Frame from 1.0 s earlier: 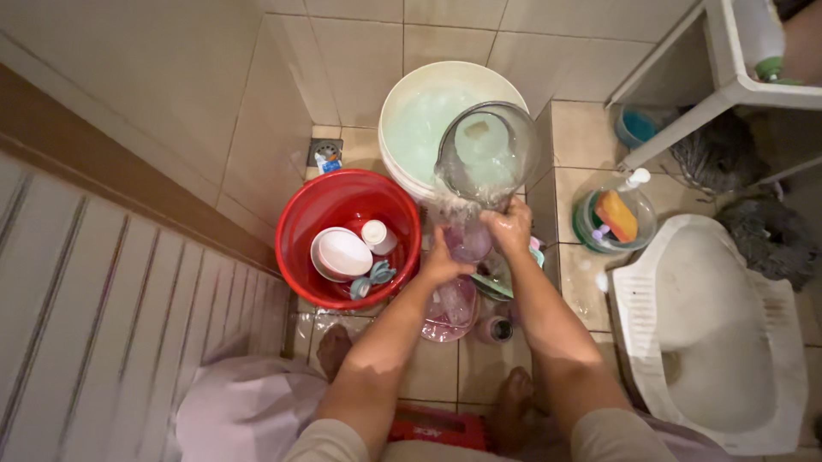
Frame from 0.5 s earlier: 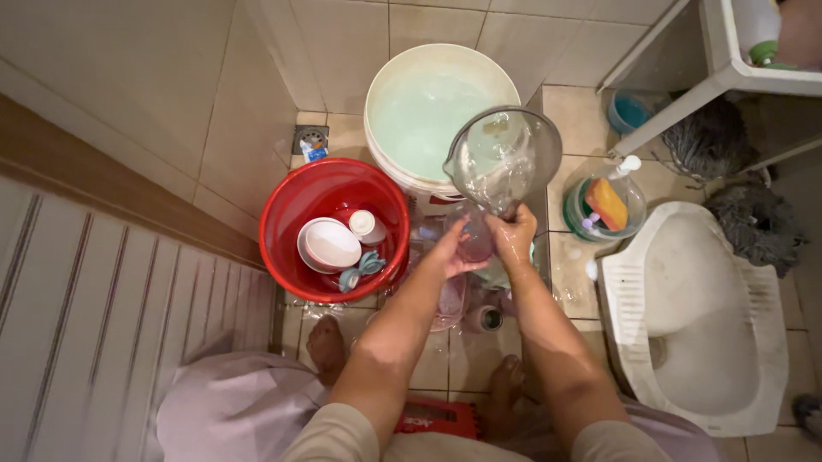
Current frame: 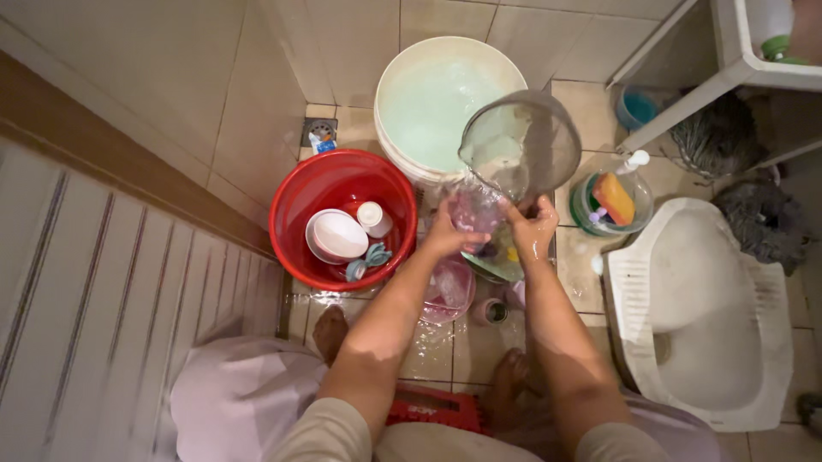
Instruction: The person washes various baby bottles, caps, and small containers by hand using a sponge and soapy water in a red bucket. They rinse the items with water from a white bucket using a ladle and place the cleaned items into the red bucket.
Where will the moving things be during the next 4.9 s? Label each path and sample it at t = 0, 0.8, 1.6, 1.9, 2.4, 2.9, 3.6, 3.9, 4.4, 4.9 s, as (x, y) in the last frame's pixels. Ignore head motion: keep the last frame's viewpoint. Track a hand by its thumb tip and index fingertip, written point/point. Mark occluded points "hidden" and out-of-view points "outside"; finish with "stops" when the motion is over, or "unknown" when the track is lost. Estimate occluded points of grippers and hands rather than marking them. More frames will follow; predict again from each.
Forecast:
translucent gray water ladle: (520, 149) (581, 132) (594, 113) (588, 104) stops
translucent pink sippy cup part: (474, 212) (419, 206) (337, 218) (335, 229) stops
pink steel thermos bottle: (491, 311) (491, 311) (491, 311) (491, 311) (491, 311) (474, 261) (450, 188) (377, 78) (347, 29) (444, 122)
left hand: (483, 237)/(454, 200) (414, 205)/(408, 202) (352, 221)/(317, 211) (350, 241)/(335, 219) (372, 216)/(354, 198) (439, 254)/(445, 235) (455, 186)/(434, 155) (356, 55)/(359, 54) outside/(342, 6) (439, 118)/(417, 94)
right hand: (503, 201)/(521, 210) (534, 190)/(550, 196) (566, 132)/(561, 134) (550, 155)/(583, 140) (523, 284)/(527, 259) (486, 318)/(476, 293) (480, 130)/(472, 122) (460, 72)/(449, 80) outside (440, 111)/(437, 103)

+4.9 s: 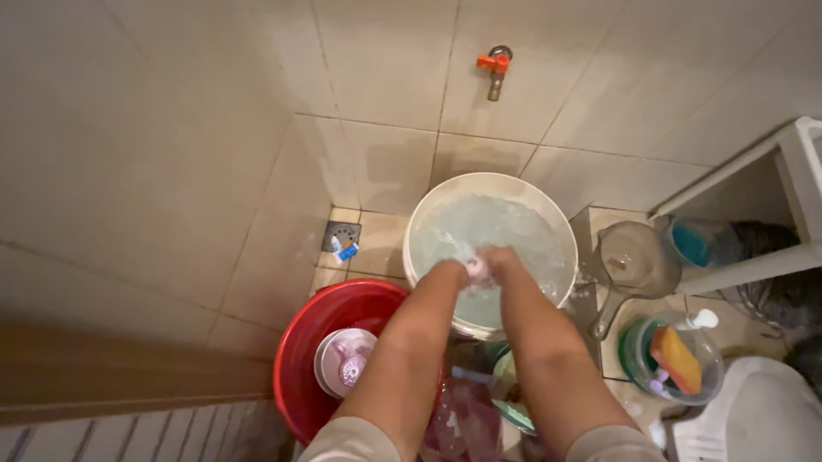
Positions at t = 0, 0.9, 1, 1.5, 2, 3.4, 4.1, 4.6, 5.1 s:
pink steel thermos bottle: (477, 267) (540, 267) (536, 284) (504, 414) (470, 391) (375, 342) (381, 329) stops
white cup with colorful print: outside outside outside outside outside outside outside (487, 364) (360, 213)
left hand: (480, 288)/(456, 256) (451, 281)/(460, 267) (458, 294)/(465, 281) (501, 412)/(498, 397) (481, 395)/(488, 411) (380, 344)/(344, 331) (386, 391)/(383, 378) (494, 430)/(480, 344) (349, 203)/(363, 200)
right hand: (476, 263)/(473, 254) (534, 268)/(565, 242) (549, 281)/(577, 257) (520, 397)/(523, 388) (516, 403)/(492, 405) (437, 435)/(450, 399) outside (504, 364)/(499, 340) (485, 227)/(473, 232)

